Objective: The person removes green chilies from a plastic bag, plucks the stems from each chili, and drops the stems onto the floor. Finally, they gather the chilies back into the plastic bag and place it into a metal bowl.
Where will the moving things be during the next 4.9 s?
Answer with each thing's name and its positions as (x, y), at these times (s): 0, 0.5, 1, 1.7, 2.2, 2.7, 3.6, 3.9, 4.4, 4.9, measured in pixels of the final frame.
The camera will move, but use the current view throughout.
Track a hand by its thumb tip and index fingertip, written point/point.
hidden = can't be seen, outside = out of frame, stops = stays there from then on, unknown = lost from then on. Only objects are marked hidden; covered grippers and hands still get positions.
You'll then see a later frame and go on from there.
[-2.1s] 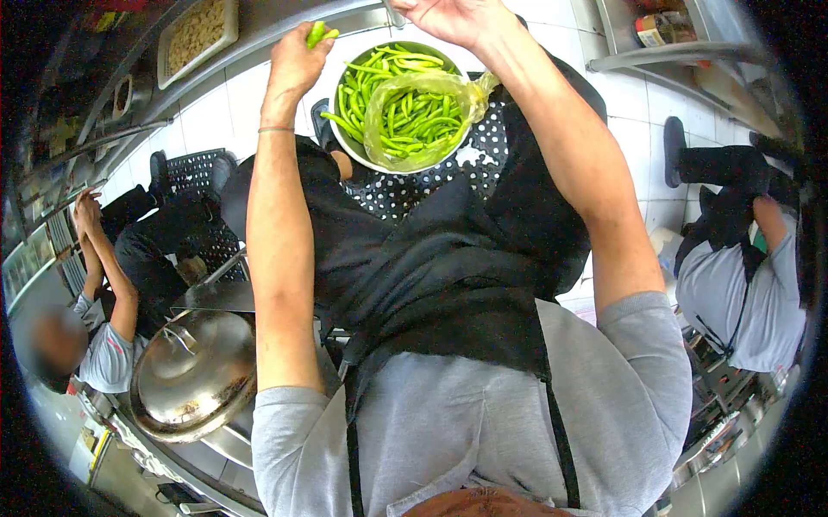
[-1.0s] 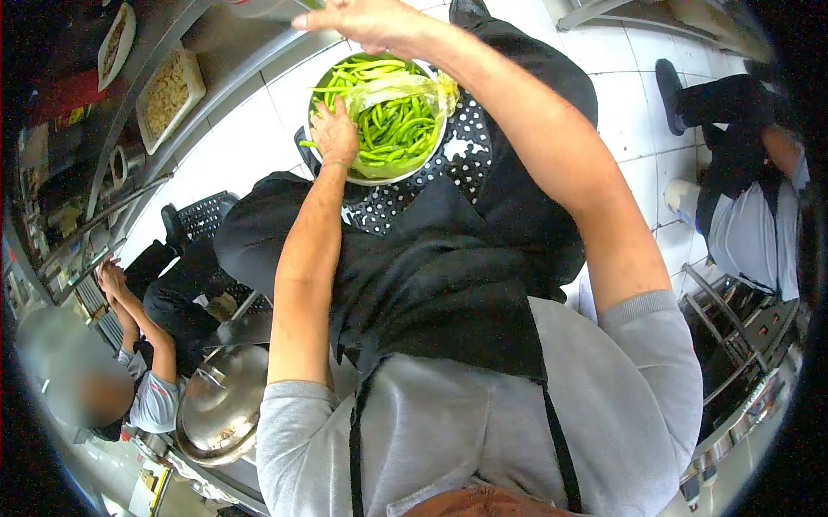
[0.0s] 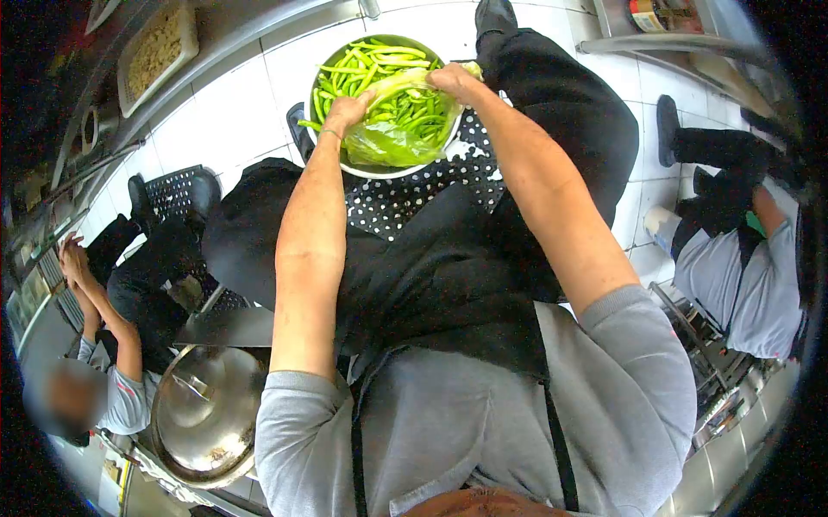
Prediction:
green chili: hidden hidden hidden hidden hidden hidden hidden (318, 68) (309, 79) (301, 64)
bunch of green chili stems: hidden hidden hidden hidden hidden hidden hidden (384, 12) (376, 29) outside
left hand: (372, 92)/(364, 111) (403, 142)/(395, 108) (360, 136)/(355, 134) (354, 128)/(350, 128) (365, 126)/(356, 121) (382, 118)/(374, 107) (323, 43)/(346, 50) (315, 51)/(336, 60) (333, 78)/(317, 53) (315, 71)/(306, 48)
right hand: (427, 80)/(437, 84) (422, 78)/(434, 70) (420, 59)/(434, 49) (404, 25)/(412, 11) outside (420, 0)/outside (359, 18)/(355, 20) (324, 49)/(311, 40) (334, 56)/(334, 44) outside

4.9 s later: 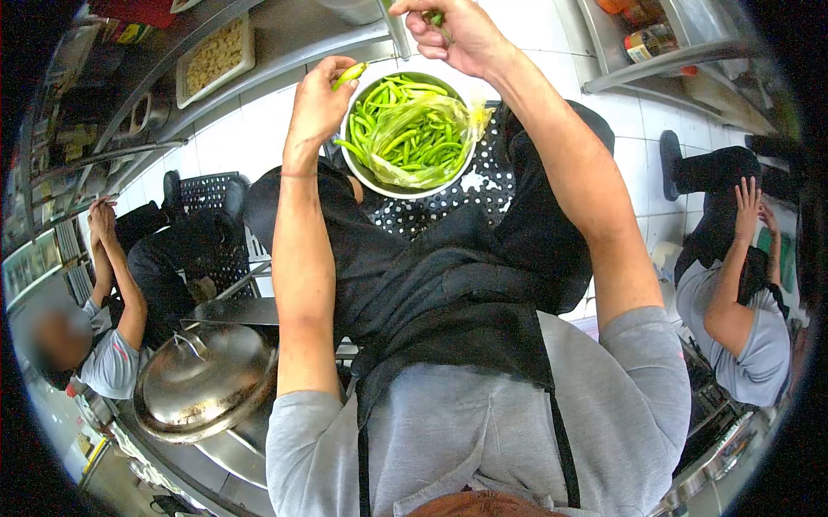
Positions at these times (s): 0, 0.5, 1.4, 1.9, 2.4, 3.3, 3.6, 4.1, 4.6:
green chili: hidden hidden (408, 80) (382, 44) (364, 56) hidden hidden hidden hidden
bunch of green chili stems: (433, 18) (464, 9) (470, 29) (436, 33) (410, 21) (478, 9) outside outside outside
left hand: (358, 81)/(353, 64) (387, 97)/(388, 89) (411, 84)/(409, 74) (388, 48)/(396, 52) (381, 45)/(383, 62) (408, 106)/(401, 104) (427, 137)/(411, 134) (416, 137)/(406, 127) (406, 131)/(400, 125)
right hand: (413, 8)/(402, 16) outside outside/(439, 7) (406, 29)/(400, 35) (386, 30)/(391, 42) outside outside outside outside

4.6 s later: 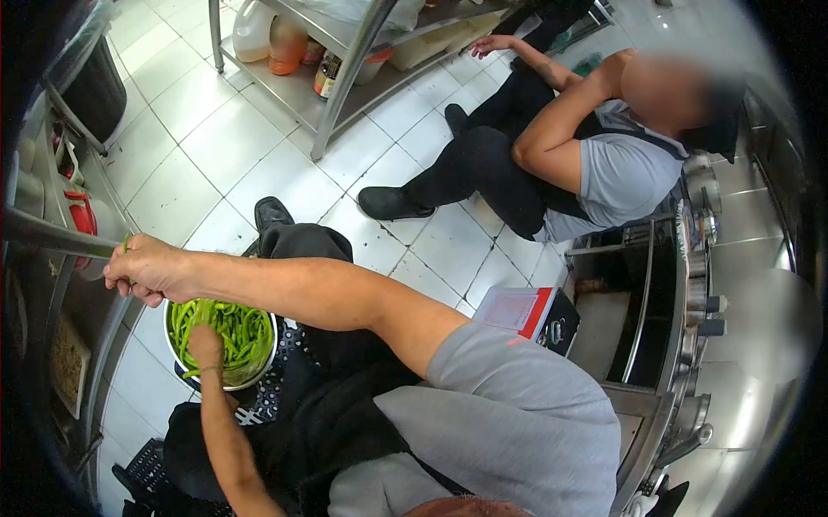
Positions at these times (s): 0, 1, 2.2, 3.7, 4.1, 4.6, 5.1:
green chili: hidden (120, 303) (117, 336) hidden hidden hidden hidden
bunch of green chili stems: (127, 244) (116, 257) (114, 295) (127, 263) (135, 249) (134, 266) (117, 263)
left hand: (214, 334)/(206, 333) (135, 327)/(133, 325) (120, 316)/(132, 330) (222, 312)/(220, 303) (217, 325)/(217, 319) (175, 330)/(173, 324) (164, 332)/(158, 313)
right hand: (109, 276)/(119, 282) (106, 282)/(116, 279) (115, 308)/(124, 312) (105, 248)/(117, 259) (113, 236)/(125, 243) (114, 257)/(125, 265) (107, 278)/(121, 293)

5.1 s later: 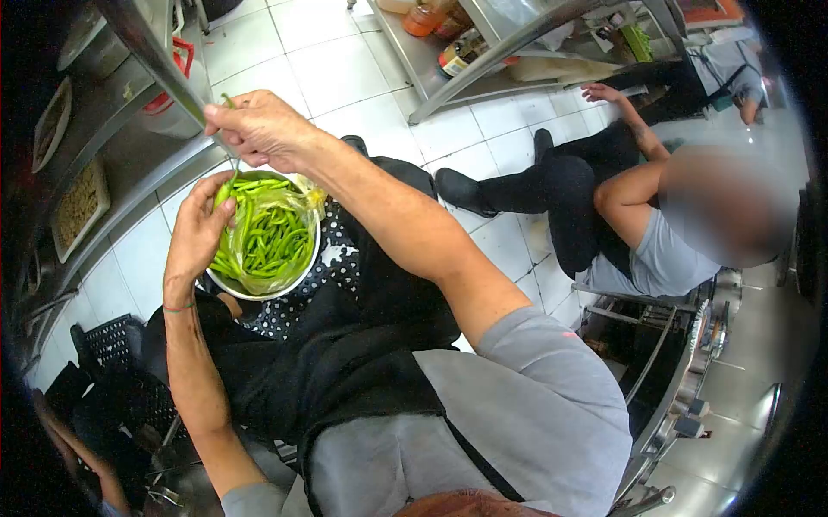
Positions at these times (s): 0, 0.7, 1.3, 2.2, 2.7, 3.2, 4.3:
green chili: (222, 195) (191, 169) (190, 193) hidden hidden hidden hidden
green chili: hidden hidden hidden hidden hidden (246, 203) (223, 184)
bunch of green chili stems: (229, 103) (220, 141) (212, 155) (252, 123) (254, 126) (253, 106) (247, 137)
left hand: (231, 199)/(232, 179) (193, 172)/(209, 173) (187, 179)/(202, 193) (247, 234)/(249, 229) (261, 235)/(265, 231) (244, 212)/(245, 198) (225, 174)/(228, 185)
right hand: (210, 111)/(214, 135) (200, 158)/(205, 164) (194, 145)/(198, 160) (219, 104)/(230, 111) (220, 107)/(235, 118) (222, 126)/(234, 130) (232, 146)/(245, 154)

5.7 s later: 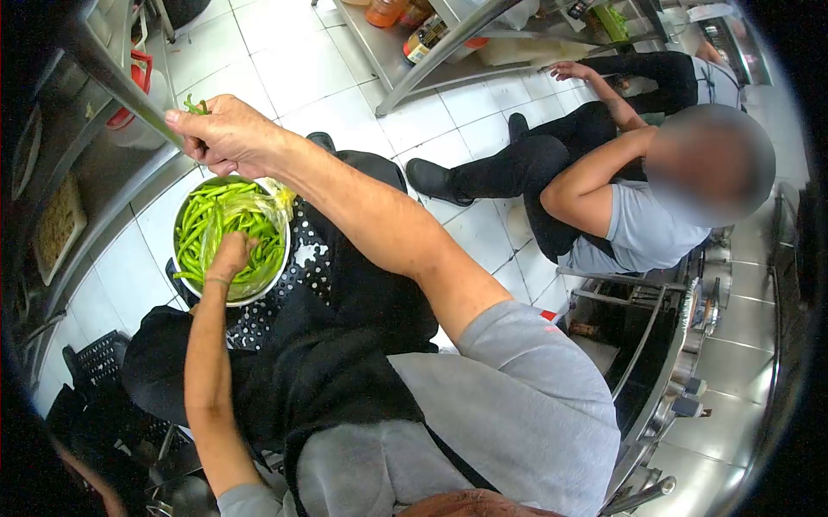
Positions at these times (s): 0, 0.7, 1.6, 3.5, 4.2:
green chili: hidden (151, 214) (125, 207) hidden hidden
bunch of green chili stems: (197, 109) (184, 144) (175, 177) hidden (210, 134)
left hand: (253, 243)/(243, 244) (144, 188)/(159, 184) (106, 200)/(113, 186) (229, 242)/(220, 245) (168, 230)/(161, 206)
right hand: (169, 115)/(196, 149) (163, 166)/(171, 165) (162, 199)/(174, 202) (177, 109)/(199, 130) (184, 153)/(203, 152)

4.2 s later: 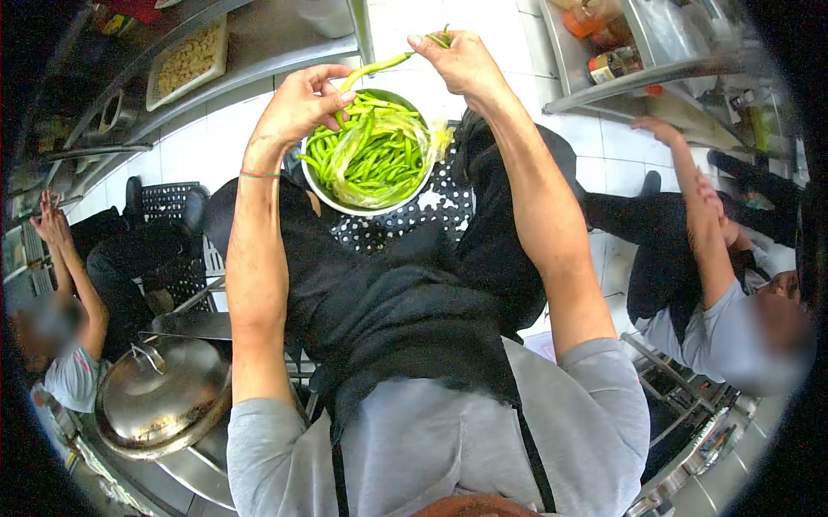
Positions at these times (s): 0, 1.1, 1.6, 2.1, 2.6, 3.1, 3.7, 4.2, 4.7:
green chili: (358, 75) (372, 70) (358, 72) (324, 89) hidden hidden hidden hidden hidden
bunch of green chili stems: (440, 39) (418, 44) (418, 39) (444, 47) (469, 59) (462, 55) (455, 50) (452, 29) (454, 28)
left hand: (353, 96)/(349, 75) (386, 68)/(386, 62) (381, 64)/(381, 68) (329, 88)/(330, 83) (344, 125)/(345, 121) (353, 126)/(351, 130) (364, 126)/(355, 113) (377, 109)/(373, 103) (381, 138)/(376, 134)
right hand: (410, 39)/(421, 51) (387, 44)/(405, 53) (384, 43)/(394, 59) (432, 21)/(424, 34) (443, 4)/(447, 22) (441, 9)/(439, 31) (435, 15)/(443, 35) (419, 15)/(432, 36) (421, 16)/(439, 40)

